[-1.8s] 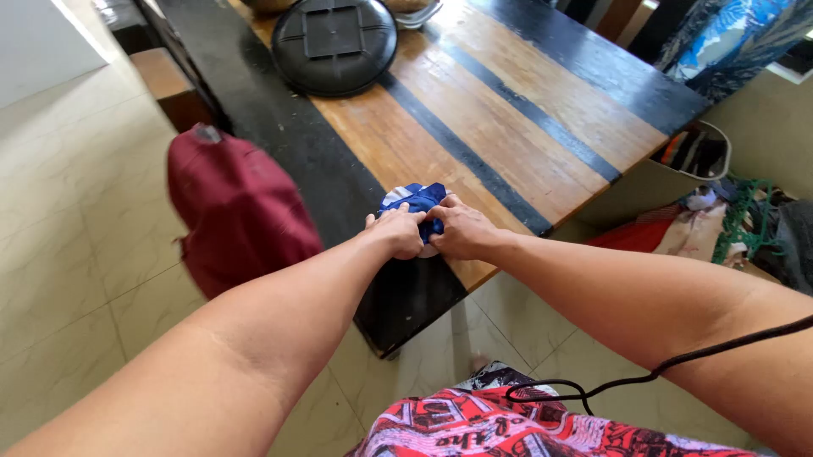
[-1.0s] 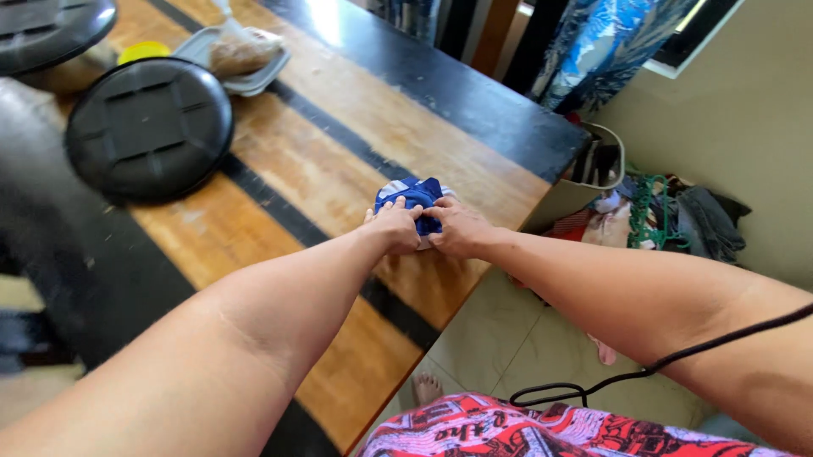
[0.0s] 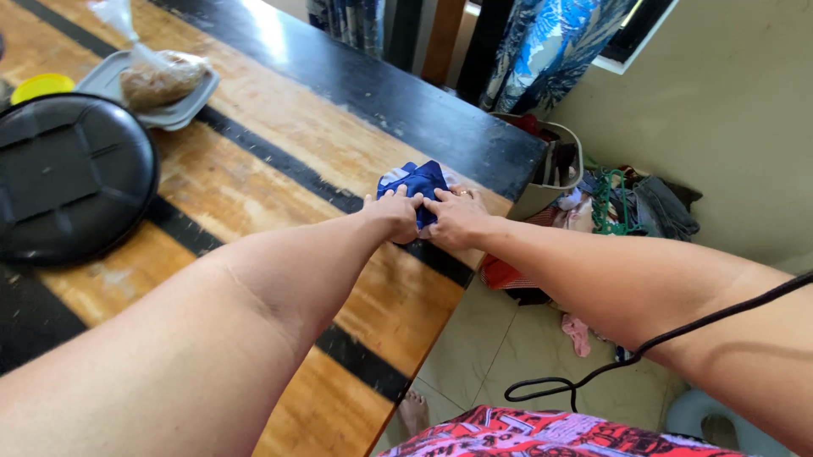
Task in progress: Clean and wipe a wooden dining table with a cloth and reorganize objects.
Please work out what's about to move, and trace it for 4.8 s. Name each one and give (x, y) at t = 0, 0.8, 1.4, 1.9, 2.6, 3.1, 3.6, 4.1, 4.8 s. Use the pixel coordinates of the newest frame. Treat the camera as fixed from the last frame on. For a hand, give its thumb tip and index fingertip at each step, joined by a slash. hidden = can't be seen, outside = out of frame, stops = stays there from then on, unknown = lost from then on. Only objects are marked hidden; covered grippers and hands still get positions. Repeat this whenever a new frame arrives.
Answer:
blue and white round cloth: (415, 194) (288, 351) outside (239, 440) (281, 273) (307, 198) (298, 152) (273, 168) (253, 281)
left hand: (418, 234)/(420, 193) (293, 415)/(288, 348) outside outside/(239, 439) (268, 340)/(248, 303) (286, 276)/(264, 247) (274, 245)/(260, 211) (265, 243)/(248, 220) (276, 307)/(243, 283)
right hand: (428, 236)/(426, 202) (307, 402)/(298, 344) outside outside (305, 314)/(274, 283) (327, 239)/(301, 209) (313, 195)/(291, 164) (292, 215)/(264, 185) (291, 328)/(248, 306)

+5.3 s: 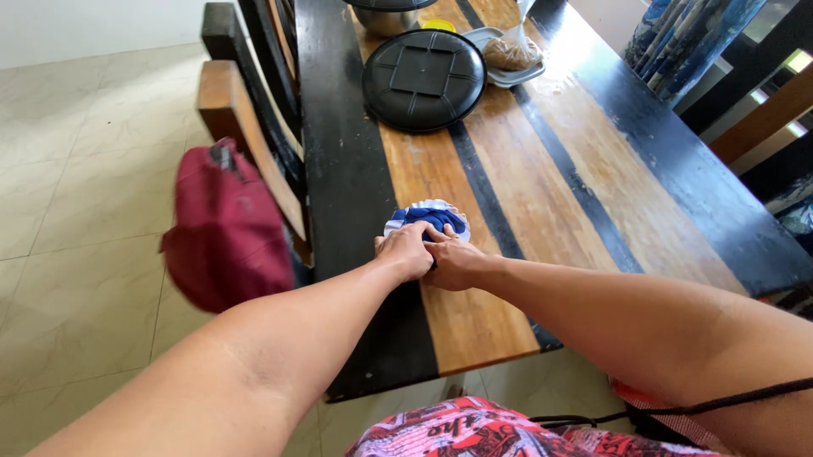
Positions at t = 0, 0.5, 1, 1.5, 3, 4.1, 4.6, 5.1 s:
blue and white round cloth: (427, 228) (386, 267) (363, 229) (461, 173) (436, 180) (382, 242) (423, 268) (586, 268)
left hand: (430, 260)/(430, 231) (383, 271)/(389, 251) (368, 229)/(365, 229) (429, 198)/(423, 191) (437, 205)/(441, 182) (392, 281)/(395, 243) (432, 308)/(437, 273) (593, 312)/(604, 278)
right hand: (421, 282)/(410, 254) (379, 330)/(370, 293) (367, 286)/(350, 254) (453, 212)/(448, 180) (447, 221)/(430, 202) (489, 285)/(494, 281) (514, 309)/(518, 305) (646, 317)/(639, 297)

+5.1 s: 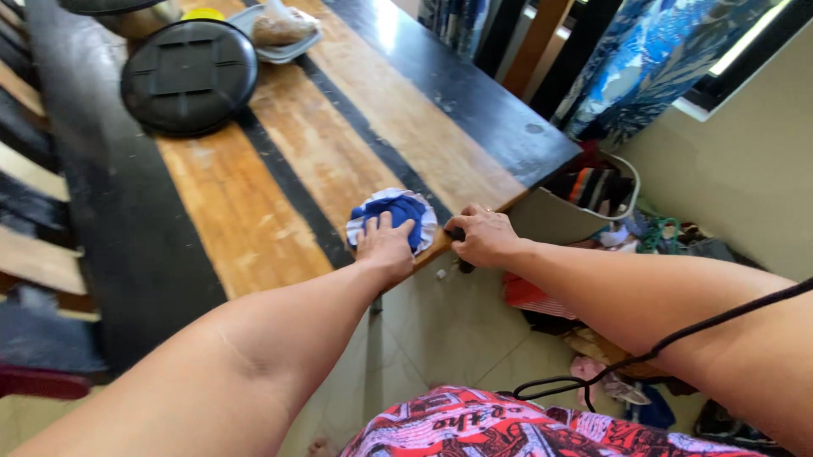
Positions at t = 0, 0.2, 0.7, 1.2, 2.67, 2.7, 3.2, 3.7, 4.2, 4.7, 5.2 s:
blue and white round cloth: (393, 221) (434, 211) (363, 208) (249, 256) (276, 274) (285, 269) (402, 201) (464, 159) (511, 141) (414, 196) (297, 263)
left hand: (409, 258)/(413, 223) (441, 246)/(455, 214) (380, 239)/(380, 204) (288, 271)/(268, 245) (305, 310)/(299, 271) (314, 307)/(307, 266) (409, 235)/(386, 184) (404, 213)/(406, 192) (403, 228)/(406, 200) (328, 266)/(326, 244) (238, 291)/(242, 269)
right hand: (454, 245)/(449, 229) (481, 232)/(472, 218) (472, 222)/(464, 206) (420, 236)/(413, 226) (388, 262)/(382, 256) (394, 258)/(387, 253) (419, 242)/(408, 221) (464, 192)/(452, 176) (496, 174)/(493, 152) (405, 235)/(400, 212) (295, 314)/(280, 290)

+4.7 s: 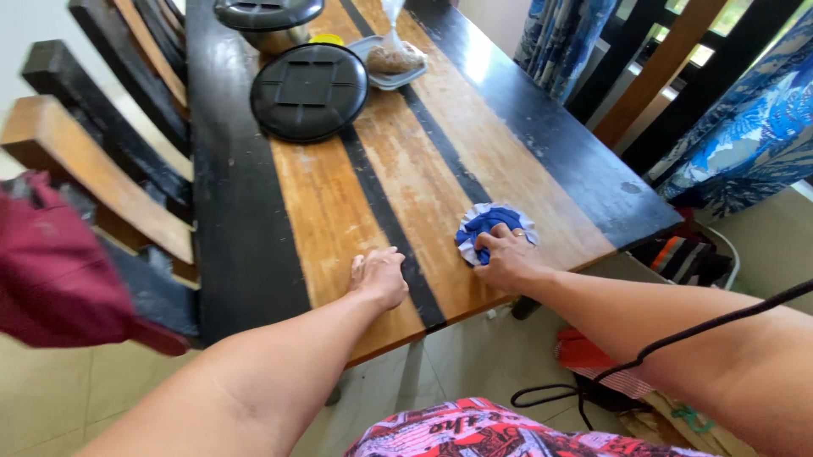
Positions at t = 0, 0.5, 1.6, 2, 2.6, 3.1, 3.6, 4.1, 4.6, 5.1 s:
blue and white round cloth: (495, 234) (375, 275) (476, 199) (548, 181) (481, 197) (398, 235) (337, 262) (368, 251) (453, 225) (482, 219)
left hand: (399, 284)/(401, 263) (316, 289)/(322, 270) (384, 240)/(393, 225) (410, 236)/(414, 217) (376, 249)/(379, 226) (356, 243)/(381, 194) (341, 258)/(382, 213) (299, 297)/(313, 273) (346, 290)/(346, 272) (345, 283)/(343, 267)
right hand: (479, 271)/(478, 246) (363, 324)/(353, 297) (465, 238)/(454, 216) (525, 210)/(519, 192) (458, 233)/(458, 212) (373, 282)/(371, 253) (319, 307)/(308, 282) (351, 298)/(348, 273) (435, 264)/(429, 243) (455, 254)/(455, 229)

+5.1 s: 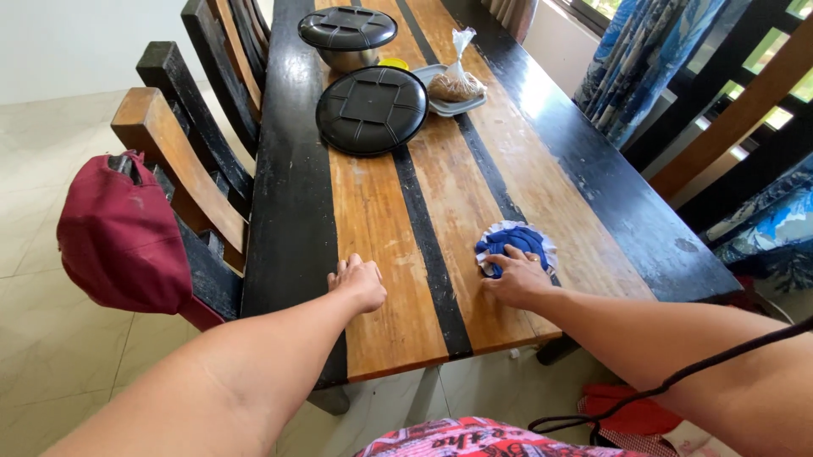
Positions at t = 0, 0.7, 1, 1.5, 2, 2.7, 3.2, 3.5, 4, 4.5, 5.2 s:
blue and white round cloth: (514, 251) (388, 282) (375, 287) (448, 261) (380, 284) (409, 266) (448, 254) (399, 281) (388, 266) (383, 258) (379, 287)
left hand: (373, 292)/(373, 275) (375, 293)/(387, 273) (361, 304)/(373, 291) (346, 304)/(363, 285) (354, 299)/(366, 276) (363, 295)/(379, 265) (380, 287)/(396, 257) (384, 302)/(391, 286) (377, 293)/(383, 280) (372, 288)/(378, 272) (367, 315)/(373, 304)
right hand: (483, 281)/(486, 257) (375, 340)/(367, 306) (374, 344)/(358, 311) (430, 299)/(428, 267) (371, 336)/(363, 303) (404, 311)/(394, 278) (429, 293)/(431, 262) (398, 330)/(390, 302) (387, 307)/(384, 279) (383, 300)/(386, 277) (377, 334)/(380, 310)

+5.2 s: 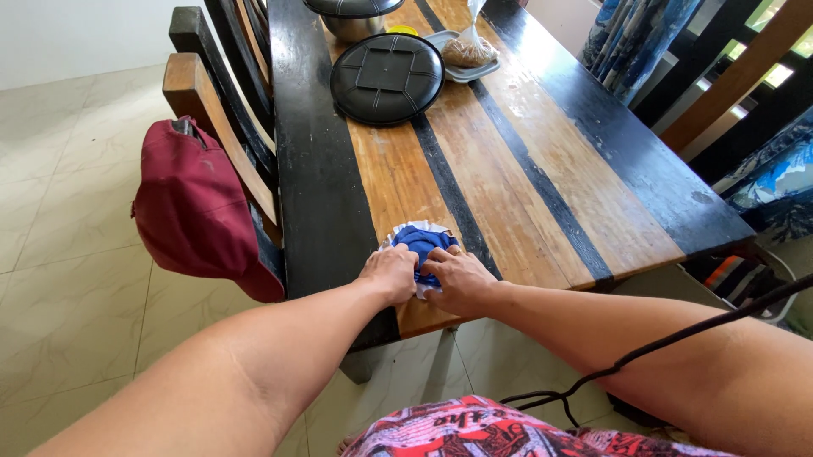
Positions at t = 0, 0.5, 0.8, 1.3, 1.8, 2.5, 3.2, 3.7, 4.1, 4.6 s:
blue and white round cloth: (420, 253) (415, 244) (410, 230) (407, 202) (410, 195) (438, 218) (449, 239) (407, 247) (345, 246) (342, 234)
left hand: (410, 281)/(413, 270) (408, 278)/(411, 264) (399, 262)/(405, 252) (397, 243)/(401, 220) (403, 234)/(410, 207) (434, 260)/(438, 232) (446, 283)/(446, 254) (407, 285)/(409, 263) (347, 287)/(348, 264) (343, 282)/(346, 246)
right hand: (425, 296)/(423, 274) (420, 285)/(417, 264) (418, 273)/(411, 247) (413, 246)/(406, 217) (416, 237)/(410, 211) (450, 265)/(438, 234) (463, 284)/(452, 261) (422, 291)/(411, 270) (355, 298)/(349, 267) (345, 284)/(345, 251)

